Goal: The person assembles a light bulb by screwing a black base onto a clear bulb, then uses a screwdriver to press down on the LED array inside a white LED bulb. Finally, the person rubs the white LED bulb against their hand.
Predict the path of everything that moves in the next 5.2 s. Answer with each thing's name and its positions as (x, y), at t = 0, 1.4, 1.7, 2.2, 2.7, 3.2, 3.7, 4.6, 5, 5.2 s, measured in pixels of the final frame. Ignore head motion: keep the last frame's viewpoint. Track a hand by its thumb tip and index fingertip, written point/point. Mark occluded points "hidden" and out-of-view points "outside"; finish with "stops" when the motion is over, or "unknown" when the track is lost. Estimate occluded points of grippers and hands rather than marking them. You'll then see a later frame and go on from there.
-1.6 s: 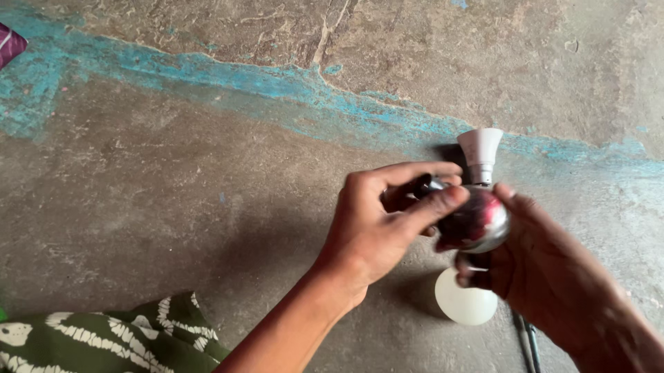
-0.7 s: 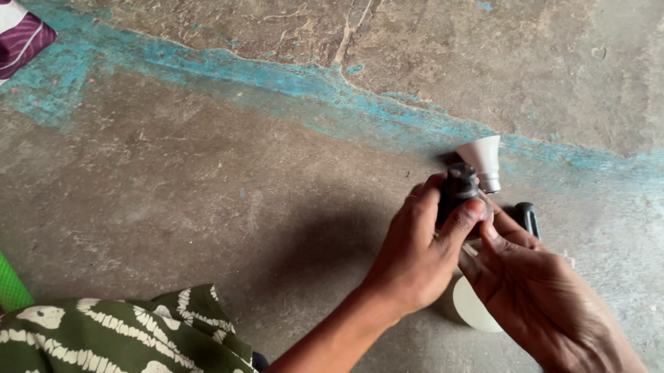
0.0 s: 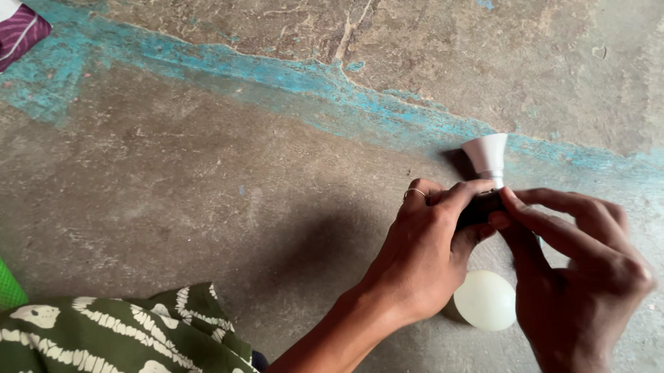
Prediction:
clear and red bulb with black base: (467, 213) (469, 227) (474, 228) (468, 268) (462, 337) outside outside outside (429, 295) (445, 311)
left hand: (475, 233)/(487, 184) (481, 237)/(487, 214) (490, 242)/(492, 221) (490, 282)/(480, 269) (492, 357)/(487, 340) outside/(498, 371) outside outside/(518, 368) (454, 327)/(438, 305) (473, 332)/(452, 311)
right hand: (501, 218)/(512, 197) (503, 229)/(499, 202) (503, 226)/(504, 206) (500, 263)/(510, 243) (502, 326)/(531, 307) outside/(522, 228) (604, 313)/(572, 218) outside/(531, 230) outside/(467, 259) outside/(475, 253)

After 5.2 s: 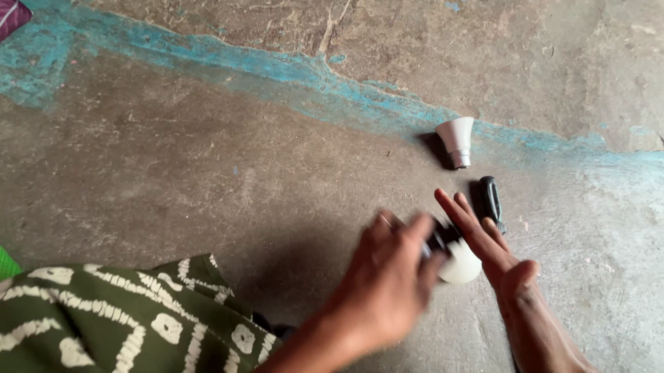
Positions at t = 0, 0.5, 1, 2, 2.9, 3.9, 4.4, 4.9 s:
clear and red bulb with black base: (431, 243) (433, 245) (430, 231) (455, 269) (456, 247) (449, 230) (464, 234) (461, 252)
left hand: (453, 257)/(435, 247) (443, 247)/(425, 235) (439, 253)/(420, 236) (441, 300)/(435, 288) (484, 258)/(478, 265) (437, 222)/(438, 216) (465, 250)/(459, 223) (469, 271)/(473, 233)
right hand: (532, 276)/(450, 202) (527, 258)/(451, 199) (513, 263)/(443, 201) (509, 256)/(444, 191) (548, 210)/(480, 188) (470, 242)/(473, 208) (510, 234)/(476, 217) (500, 230)/(458, 257)

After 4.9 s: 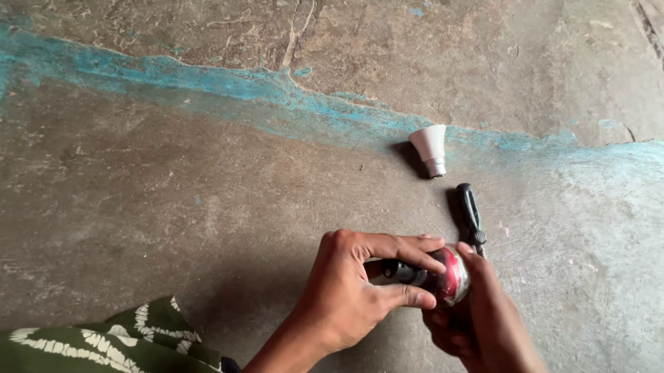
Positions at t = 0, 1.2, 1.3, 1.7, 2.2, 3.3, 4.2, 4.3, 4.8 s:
clear and red bulb with black base: (434, 275) (440, 290) (438, 296) (448, 290) (444, 304) (430, 313) (430, 266) (433, 268) (435, 259)
left hand: (440, 304)/(443, 260) (424, 252)/(408, 299) (406, 252)/(400, 306) (434, 269)/(411, 316) (418, 266)/(407, 318) (421, 254)/(415, 299) (419, 239)/(439, 238) (426, 243)/(446, 236) (453, 275)/(451, 244)
right hand: (473, 244)/(433, 274) (467, 260)/(435, 276) (466, 261)/(437, 253) (471, 277)/(440, 264) (451, 314)/(446, 284) (453, 280)/(438, 275) (461, 261)/(435, 233) (468, 258)/(438, 233) (464, 251)/(441, 234)

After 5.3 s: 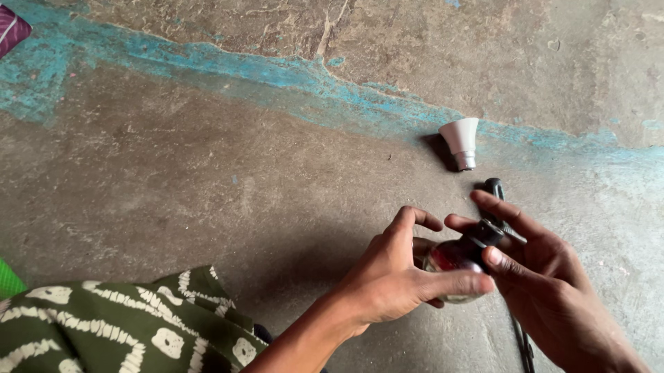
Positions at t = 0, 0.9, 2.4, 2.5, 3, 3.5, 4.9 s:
clear and red bulb with black base: (462, 261) (458, 243) (439, 226) (430, 219) (430, 223) (430, 217) (506, 204)
left hand: (485, 285)/(435, 227) (486, 281)/(442, 226) (461, 269)/(427, 215) (454, 258)/(420, 209) (452, 262)/(423, 212) (456, 253)/(425, 207) (475, 242)/(416, 167)
right hand: (489, 251)/(478, 199) (502, 236)/(506, 198) (535, 229)/(550, 198) (552, 232)/(561, 233) (650, 281)/(543, 179) outside/(525, 179) (549, 222)/(522, 211)

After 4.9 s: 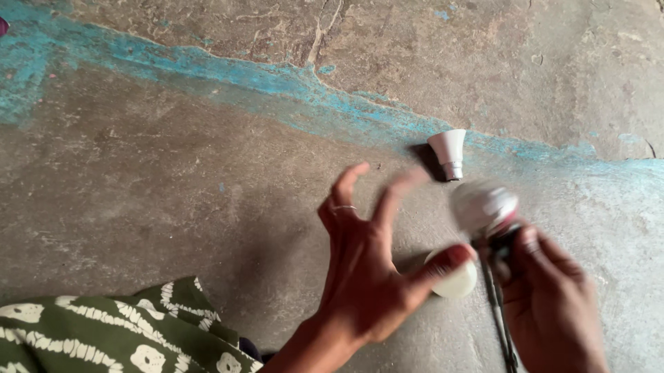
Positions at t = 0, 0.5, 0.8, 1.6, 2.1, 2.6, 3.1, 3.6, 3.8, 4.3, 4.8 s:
clear and red bulb with black base: (491, 216) (458, 226) (424, 252) (434, 233) (434, 237) (430, 240) (430, 241) (427, 238) stops
left hand: (465, 258)/(406, 178) (368, 182)/(409, 184) (328, 170)/(423, 192) (449, 262)/(437, 202) (426, 218)/(441, 195) (454, 274)/(440, 217) (455, 256)/(435, 221) (451, 246)/(432, 219) stops
right hand: (531, 234)/(506, 223) (479, 260)/(467, 234) (474, 262)/(460, 243) (485, 247)/(467, 250) (477, 258)/(468, 244) (477, 255)/(466, 242) (482, 251)/(467, 238) (475, 251)/(461, 236) (474, 250)/(458, 237) stops

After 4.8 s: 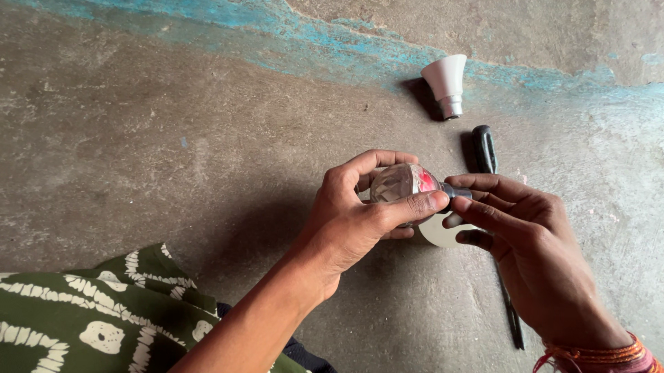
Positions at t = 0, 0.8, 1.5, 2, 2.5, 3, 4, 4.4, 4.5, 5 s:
clear and red bulb with black base: (413, 192) (415, 187) (435, 188) (433, 187) (433, 193) (439, 210) (415, 174) (402, 176) (386, 166) (365, 184)
long black-handled screwdriver: (500, 234) (500, 234) (500, 234) (500, 234) (500, 234) (500, 234) (500, 234) (502, 239) (509, 239) (549, 207)
left hand: (440, 199)/(417, 168) (435, 198)/(410, 160) (445, 209)/(430, 160) (446, 200)/(429, 161) (437, 220)/(432, 172) (446, 212)/(441, 182) (411, 191)/(408, 149) (410, 185)/(395, 150) (402, 186)/(377, 147) (394, 208)/(374, 167)
right hand: (465, 199)/(448, 185) (453, 197)/(452, 174) (492, 178)/(484, 175) (490, 179)/(478, 175) (487, 176)/(472, 181) (492, 177)/(473, 195) (473, 230)/(487, 184) (495, 229)/(514, 236) (509, 227)/(528, 225) (546, 189)/(548, 200)

